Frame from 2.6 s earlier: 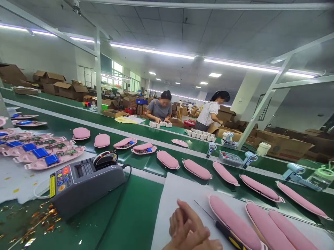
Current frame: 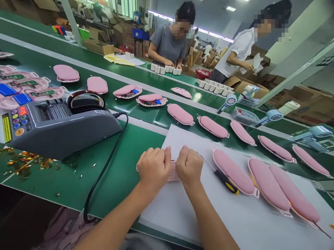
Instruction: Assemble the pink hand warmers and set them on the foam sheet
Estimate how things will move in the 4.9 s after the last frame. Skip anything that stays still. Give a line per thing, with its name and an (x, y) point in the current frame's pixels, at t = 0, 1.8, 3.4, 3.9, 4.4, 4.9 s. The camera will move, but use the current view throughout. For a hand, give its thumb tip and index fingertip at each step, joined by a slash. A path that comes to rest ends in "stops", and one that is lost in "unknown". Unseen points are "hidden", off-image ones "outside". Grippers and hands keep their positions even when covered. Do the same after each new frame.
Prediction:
pink hand warmer: (171, 171) (172, 176) (201, 107) (212, 114) stops
pink hand warmer: (181, 115) (181, 115) (181, 115) (196, 116) (168, 203) (167, 206)
left hand: (167, 149)/(164, 165) (165, 183)/(170, 181) unknown
right hand: (185, 147)/(180, 164) (177, 183)/(174, 182) (189, 113)/(191, 110) (193, 119)/(197, 114) (185, 186)/(183, 172) (186, 206)/(174, 203)

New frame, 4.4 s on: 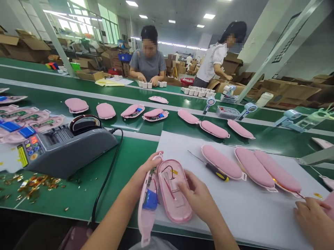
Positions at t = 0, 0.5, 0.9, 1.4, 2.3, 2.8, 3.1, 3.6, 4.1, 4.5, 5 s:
pink hand warmer: (163, 194) (163, 197) (164, 204) (169, 204) (171, 211) (168, 196) (167, 195) (170, 192) (171, 196) stops
left hand: (162, 158)/(164, 152) (163, 160)/(166, 155) (162, 160)/(165, 157) (165, 163)/(169, 156) (172, 172)/(173, 161) (164, 159)/(166, 150) (163, 161)/(164, 150) (166, 163)/(169, 150) (171, 162)/(174, 152) (167, 159)/(172, 151) (165, 160)/(170, 151)
right hand: (178, 180)/(177, 170) (183, 198)/(171, 197) (183, 201)/(174, 181) (179, 183)/(175, 183) (174, 184)/(171, 191) (171, 174)/(168, 174) (166, 178)/(170, 187) (169, 174)/(173, 182) (171, 176)/(172, 185) (173, 166)/(165, 173) (171, 169)/(173, 174)

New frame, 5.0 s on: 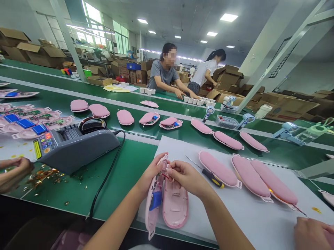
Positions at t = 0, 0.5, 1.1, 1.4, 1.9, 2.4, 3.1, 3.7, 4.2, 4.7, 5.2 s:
pink hand warmer: (164, 197) (166, 201) (169, 202) (167, 200) (167, 202) (170, 202) (170, 186) (168, 186) (165, 182) stops
left hand: (162, 162)/(167, 154) (167, 164)/(169, 156) (162, 161)/(168, 156) (163, 157)/(168, 157) (165, 156)/(170, 160) (171, 158)/(171, 161) (166, 171)/(161, 151) (161, 171)/(157, 158) (161, 170)/(158, 162) (164, 173)/(163, 163) (156, 173)/(158, 164)
right hand: (167, 170)/(169, 176) (169, 178)/(171, 184) (170, 179)/(172, 185) (168, 177)/(164, 180) (166, 178)/(164, 185) (181, 192)/(183, 173) (178, 179)/(177, 164) (177, 179)/(172, 170) (175, 173)/(170, 165) (168, 174)/(166, 165) (171, 172)/(168, 162)

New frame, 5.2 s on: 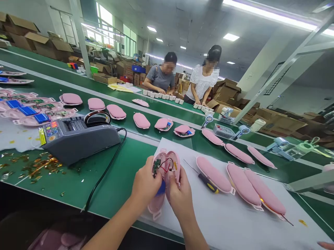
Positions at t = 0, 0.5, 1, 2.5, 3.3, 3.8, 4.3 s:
pink hand warmer: (164, 179) (163, 183) (163, 187) (161, 185) (159, 185) (164, 187) (167, 188)
left hand: (156, 171)/(158, 163) (150, 172)/(162, 155) (159, 167)/(165, 174) (159, 169)/(163, 175) (158, 171)/(160, 162) (163, 170)/(163, 160) (164, 166)/(172, 167)
right hand: (171, 170)/(169, 162) (171, 180)/(173, 162) (168, 182)/(170, 169) (165, 184)/(170, 170) (154, 201)/(166, 182) (169, 189)/(174, 174) (173, 186)/(174, 174)

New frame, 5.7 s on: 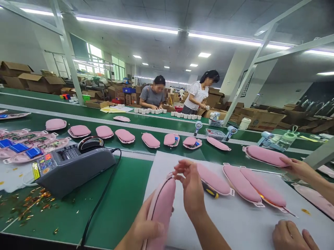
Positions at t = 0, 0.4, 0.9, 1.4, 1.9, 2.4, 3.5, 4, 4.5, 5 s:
pink hand warmer: (160, 212) (163, 221) (152, 226) (169, 197) (168, 192) (170, 195) (170, 193) (170, 169) (170, 152) (169, 139)
pink hand warmer: (151, 140) (151, 140) (151, 140) (151, 140) (151, 140) (151, 140) (151, 140) (146, 145) (139, 152) (166, 198)
left hand: (162, 228)/(170, 190) (166, 214)/(175, 202) (169, 195)/(170, 197) (158, 196)/(162, 190) (159, 195)/(163, 191) (155, 200)/(159, 192) (151, 188)/(157, 190) unknown
right hand: (223, 187)/(220, 175) (182, 167)/(169, 188) (178, 177)/(171, 192) (175, 198)/(176, 193) (173, 196)/(177, 193) (185, 203)/(186, 190) (185, 205)/(185, 191) unknown

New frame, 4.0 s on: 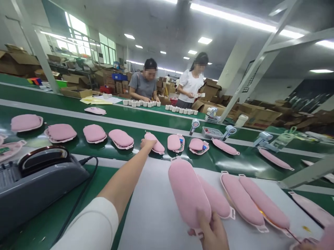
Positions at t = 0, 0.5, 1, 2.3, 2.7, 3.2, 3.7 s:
pink hand warmer: (158, 196) (160, 169) (160, 149) stops
pink hand warmer: (120, 174) (112, 177) outside outside outside outside outside

